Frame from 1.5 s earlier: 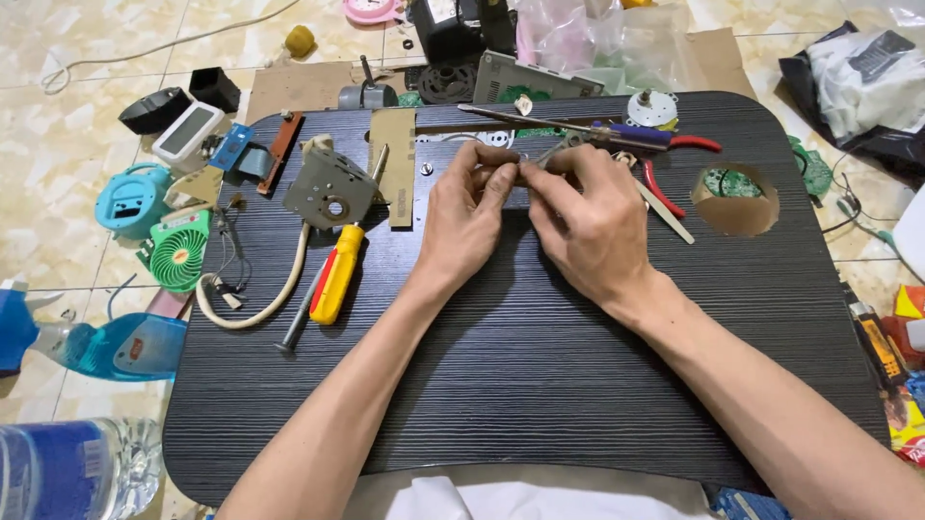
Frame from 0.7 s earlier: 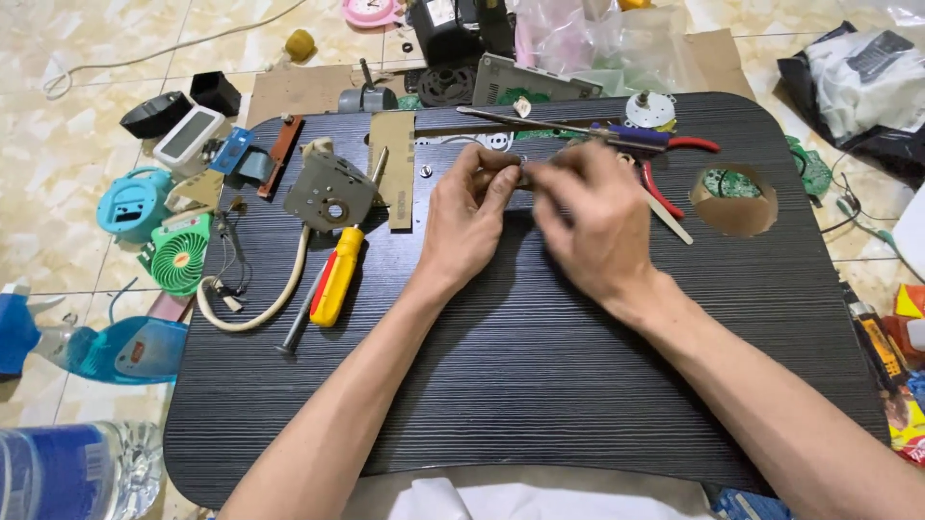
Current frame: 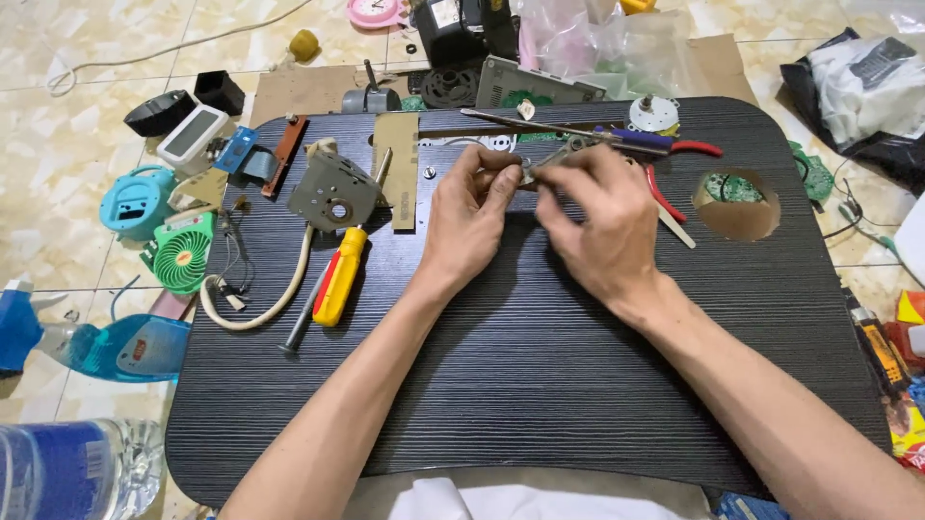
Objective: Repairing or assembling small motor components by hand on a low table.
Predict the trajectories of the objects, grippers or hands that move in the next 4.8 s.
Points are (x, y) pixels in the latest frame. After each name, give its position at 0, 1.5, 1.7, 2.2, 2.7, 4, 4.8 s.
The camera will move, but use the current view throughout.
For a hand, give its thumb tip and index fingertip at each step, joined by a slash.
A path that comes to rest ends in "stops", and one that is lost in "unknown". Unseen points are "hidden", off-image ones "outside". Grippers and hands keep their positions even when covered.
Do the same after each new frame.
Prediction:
right hand: (543, 186)/(537, 176) (553, 174)/(546, 165) (556, 172)/(550, 162) (551, 179)/(542, 165) (547, 185)/(537, 168) (557, 174)/(542, 158) (532, 198)/(522, 184)

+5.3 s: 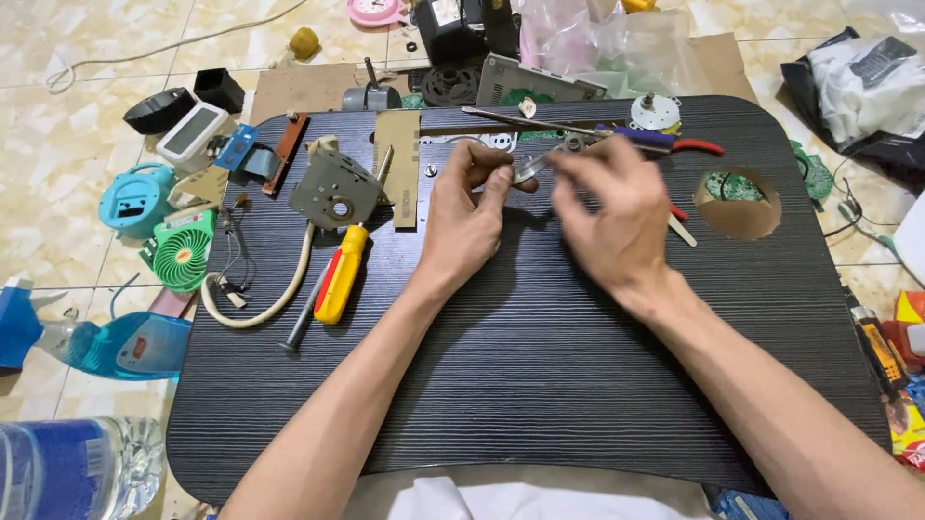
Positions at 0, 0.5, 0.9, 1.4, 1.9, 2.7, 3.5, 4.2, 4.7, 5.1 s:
small gray metal linkage arm: (530, 169) (530, 170) (534, 172) (536, 172) (542, 204) (532, 198) (532, 201) (529, 200) (528, 207) (526, 165)
small dark sandpaper piece: hidden hidden hidden (571, 152) (553, 158) (547, 164) (538, 170) (537, 168) (548, 167) (557, 166)
left hand: (509, 169)/(511, 157) (502, 167)/(506, 157) (515, 170)/(519, 160) (510, 175)/(518, 161) (540, 199)/(546, 172) (538, 182)/(533, 171) (539, 190)/(533, 179) (532, 187)/(529, 176) (532, 189)/(534, 177) (526, 174)/(525, 164)
right hand: (561, 176)/(550, 164) (567, 172)/(554, 157) (567, 167)/(555, 154) (586, 161)/(569, 148) (568, 160)/(558, 149) (559, 165)/(551, 163) (557, 169)/(543, 171) (559, 172)/(546, 170) (550, 177)/(536, 171) (563, 166)/(557, 163)

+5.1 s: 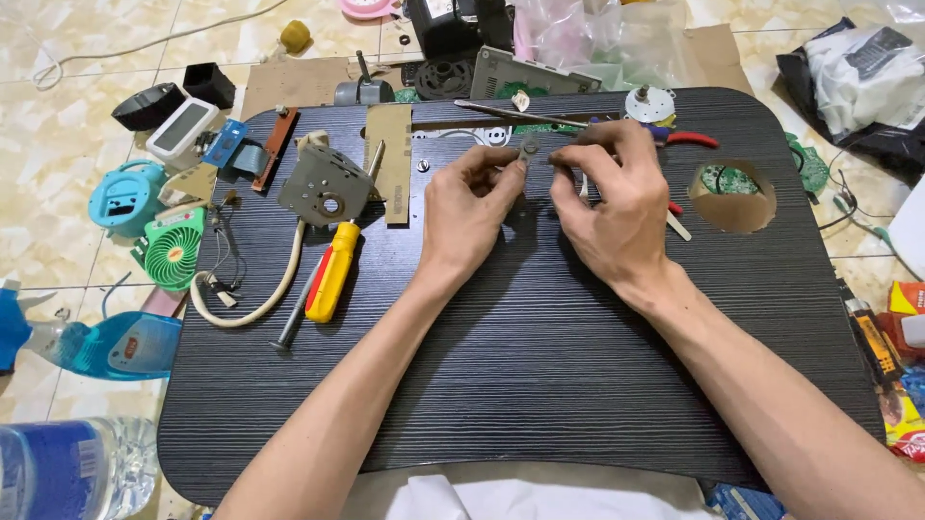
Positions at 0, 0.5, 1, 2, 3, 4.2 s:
small dark sandpaper piece: (554, 162) (530, 170) (520, 171) stops
left hand: (522, 171)/(522, 160) (506, 168)/(520, 164) (504, 173)/(514, 170) stops
right hand: (560, 162)/(554, 159) (542, 176)/(534, 168) (529, 177)/(522, 170) stops

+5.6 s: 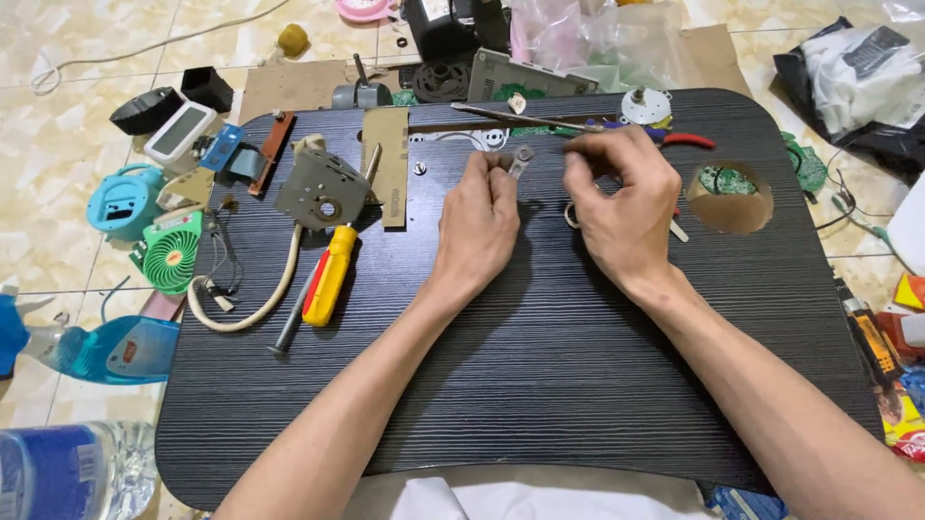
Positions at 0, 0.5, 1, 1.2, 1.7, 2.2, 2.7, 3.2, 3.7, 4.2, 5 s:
small dark sandpaper piece: (568, 150) (538, 158) (567, 163) (552, 154) (542, 161) (541, 161) (536, 175) (537, 175) (528, 178) (537, 173) (541, 179)
left hand: (498, 175)/(515, 171) (521, 174)/(524, 175) (515, 173)/(517, 173) (499, 163)/(503, 166) (513, 174)/(520, 161) (511, 177)/(516, 167) (513, 177)/(518, 171) (507, 178)/(515, 172) (507, 178)/(514, 172) (504, 180)/(513, 173) (512, 182)/(522, 174)
right hand: (574, 153)/(567, 148) (543, 173)/(544, 139) (577, 171)/(558, 152) (564, 160)/(554, 147) (548, 163)/(530, 145) (548, 155)/(538, 145) (540, 165)/(542, 153) (543, 160)/(550, 151) (531, 176)/(539, 160) (536, 173)/(554, 147) (543, 177)/(564, 144)

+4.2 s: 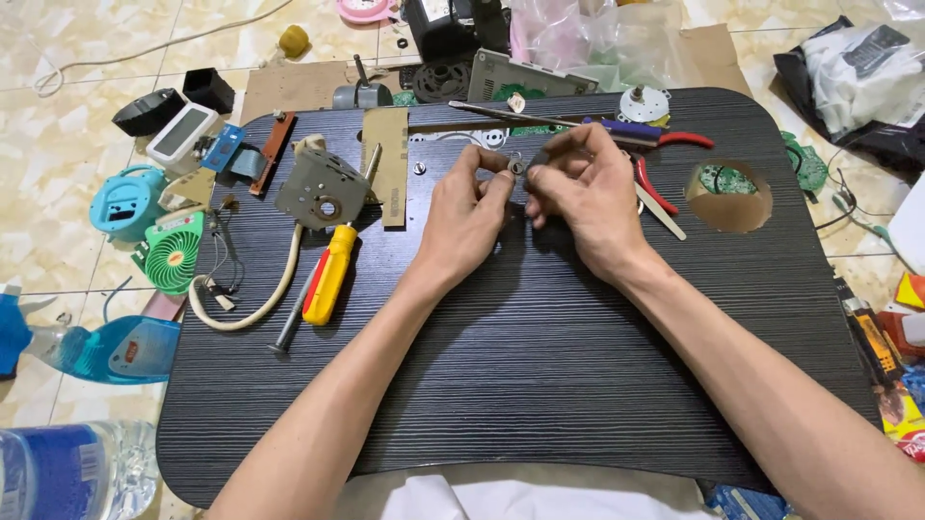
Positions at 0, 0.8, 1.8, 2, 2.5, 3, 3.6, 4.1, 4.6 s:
small gray metal linkage arm: (515, 170) (518, 174) (521, 174) (519, 175) (512, 178) (490, 153) stops
small dark sandpaper piece: (535, 170) (539, 177) (537, 181) (533, 180) (543, 173) (536, 167) (534, 179) (529, 191) (543, 179)
left hand: (501, 178)/(511, 171) (509, 180)/(520, 172) (510, 176)/(521, 168) (509, 177)/(520, 170) (510, 184)/(507, 162) (504, 144)/(505, 155) (513, 150)/(506, 155) stops
right hand: (534, 171)/(551, 145) (540, 175)/(561, 142) (534, 181)/(557, 149) (532, 186)/(555, 153) (541, 172)/(563, 146) (533, 176)/(555, 146) (538, 176)/(557, 151) (527, 187)/(549, 168) (545, 167)/(573, 155)

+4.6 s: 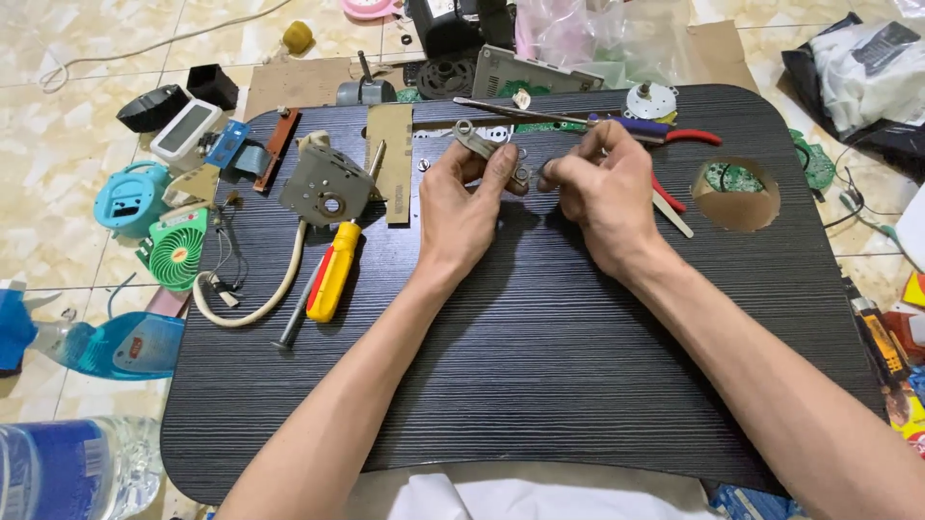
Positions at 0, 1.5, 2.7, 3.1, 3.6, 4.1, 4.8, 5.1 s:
small gray metal linkage arm: (490, 153) (495, 146) (505, 146) stops
small dark sandpaper piece: (546, 178) (525, 199) (525, 202) (527, 201) (525, 204) (531, 196) (536, 196) (527, 210)
right hand: (549, 166)/(577, 154) (529, 193)/(527, 166) (524, 197)/(546, 179) (527, 190)/(551, 178) (527, 196)/(549, 180) (533, 188)/(559, 176) (533, 186)/(558, 177) (525, 203)/(549, 189)

